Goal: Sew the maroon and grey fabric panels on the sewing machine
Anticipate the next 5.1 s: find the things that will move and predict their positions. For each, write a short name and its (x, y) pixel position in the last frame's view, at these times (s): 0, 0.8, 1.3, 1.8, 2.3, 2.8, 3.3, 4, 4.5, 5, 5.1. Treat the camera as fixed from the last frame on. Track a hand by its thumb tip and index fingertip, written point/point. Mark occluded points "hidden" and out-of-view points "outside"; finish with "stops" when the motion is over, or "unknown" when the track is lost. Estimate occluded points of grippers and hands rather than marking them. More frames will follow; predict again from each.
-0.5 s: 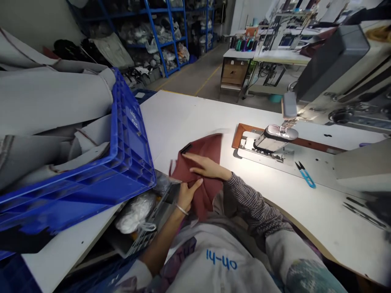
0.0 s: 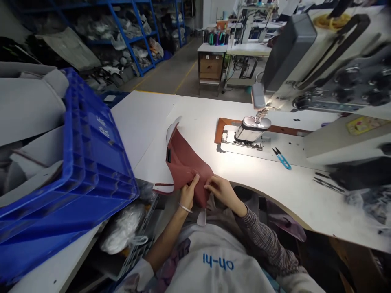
maroon and grey fabric panel: (186, 169) (209, 162) (219, 161) (210, 164) (199, 160) (195, 168) (193, 158) (189, 175) stops
right hand: (207, 185)/(209, 187) (225, 163)/(230, 167) (264, 164)/(262, 163) (237, 170)/(236, 171) (219, 163)/(216, 160) (228, 203)/(221, 203) unknown

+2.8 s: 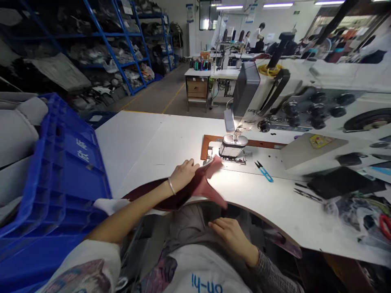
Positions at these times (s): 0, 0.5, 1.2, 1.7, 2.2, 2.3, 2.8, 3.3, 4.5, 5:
maroon and grey fabric panel: (177, 189) (174, 180) (173, 196) (173, 194) (174, 197) (174, 196) (173, 201) stops
left hand: (196, 171)/(197, 171) (202, 177)/(203, 174) (203, 191)/(207, 192) (205, 192)/(208, 187) (208, 194)/(211, 190) (208, 194)/(212, 190) (207, 194)/(211, 186) (207, 193)/(212, 187) (210, 184)/(211, 183) (210, 186)/(212, 185)

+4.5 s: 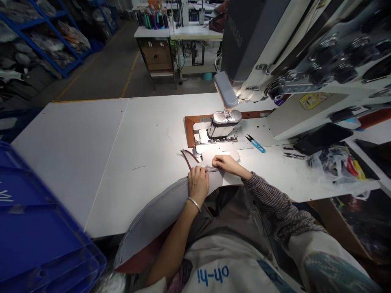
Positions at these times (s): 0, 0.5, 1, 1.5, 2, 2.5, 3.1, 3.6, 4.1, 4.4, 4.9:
maroon and grey fabric panel: (170, 205) (171, 205) (173, 205) (173, 204) (173, 203) (175, 202) (174, 202) (180, 195) (181, 197) (181, 196) (180, 199)
left hand: (208, 174)/(208, 171) (208, 175)/(210, 174) (208, 176)/(210, 178) (208, 175)/(210, 178) (209, 176)/(211, 178) (210, 176)/(211, 177) (210, 174)/(211, 173) (213, 168)/(212, 170) (213, 170)/(213, 169) (214, 173)/(214, 172) (212, 169)/(213, 171)
right hand: (215, 163)/(214, 166) (223, 181)/(217, 182) (221, 182)/(216, 185) (219, 182)/(216, 187) (219, 185)/(216, 190) (221, 172)/(218, 173) (216, 161)/(216, 164) (232, 162)/(230, 163) (219, 170)/(219, 171) (221, 171)/(221, 175) (221, 174)/(220, 175)

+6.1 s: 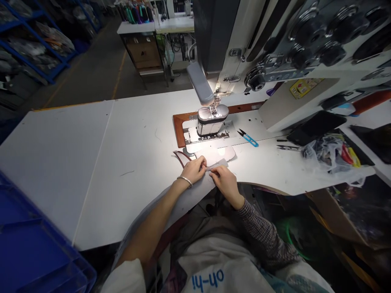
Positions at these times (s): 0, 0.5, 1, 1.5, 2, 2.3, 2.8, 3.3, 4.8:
left hand: (204, 168)/(206, 166) (203, 169)/(204, 165) (204, 169)/(204, 166) (205, 168)/(207, 166) (206, 162)/(206, 164) (202, 159)/(203, 162) (201, 158)/(201, 160) (206, 170)/(206, 170) (190, 168)/(191, 161)
right hand: (212, 172)/(212, 173) (210, 166)/(212, 170) (211, 170)/(210, 168) (212, 156)/(212, 159) (221, 154)/(220, 153) (212, 170)/(206, 171) (215, 178)/(213, 180) (213, 176)/(210, 179) (171, 195)/(174, 168)

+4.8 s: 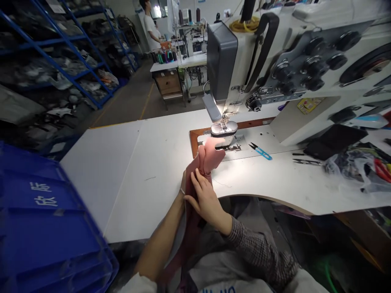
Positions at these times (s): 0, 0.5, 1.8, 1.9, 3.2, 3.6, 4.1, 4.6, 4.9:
maroon and grey fabric panel: (193, 203) (191, 207) (198, 201) (198, 201) (191, 204) (200, 205) (203, 202) stops
left hand: (204, 177)/(204, 170) (197, 164)/(199, 167) (194, 169)/(195, 165) (195, 168)/(196, 165) (210, 178)/(216, 178) (209, 175)/(211, 172) (212, 172)/(214, 173) (211, 172)/(213, 174) (209, 172)/(211, 174)
right hand: (186, 197)/(190, 173) (204, 183)/(197, 174) (213, 176)/(209, 178) (212, 177)/(209, 180) (211, 176)/(211, 177) (222, 169)/(219, 174) (222, 169)/(224, 177) (221, 169)/(225, 178) (222, 169)/(223, 176)

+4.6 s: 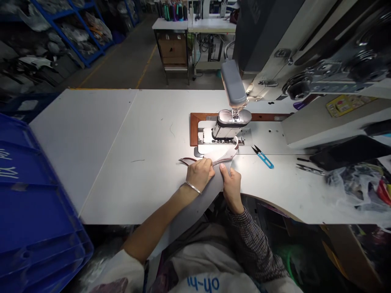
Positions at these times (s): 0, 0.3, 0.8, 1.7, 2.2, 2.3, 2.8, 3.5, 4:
left hand: (209, 166)/(210, 169) (206, 166)/(208, 168) (212, 167)/(213, 167) (210, 169)/(212, 169) (210, 168)/(210, 172) (210, 168)/(210, 173) (200, 166)/(203, 167) (214, 168)/(214, 169) (212, 168)/(213, 171)
right hand: (221, 165)/(223, 175) (223, 165)/(221, 172) (223, 165)/(224, 176) (222, 166)/(223, 174) (221, 166)/(225, 178) (220, 167)/(225, 180) (223, 169)/(229, 184) (224, 167)/(229, 180) (224, 167)/(229, 179)

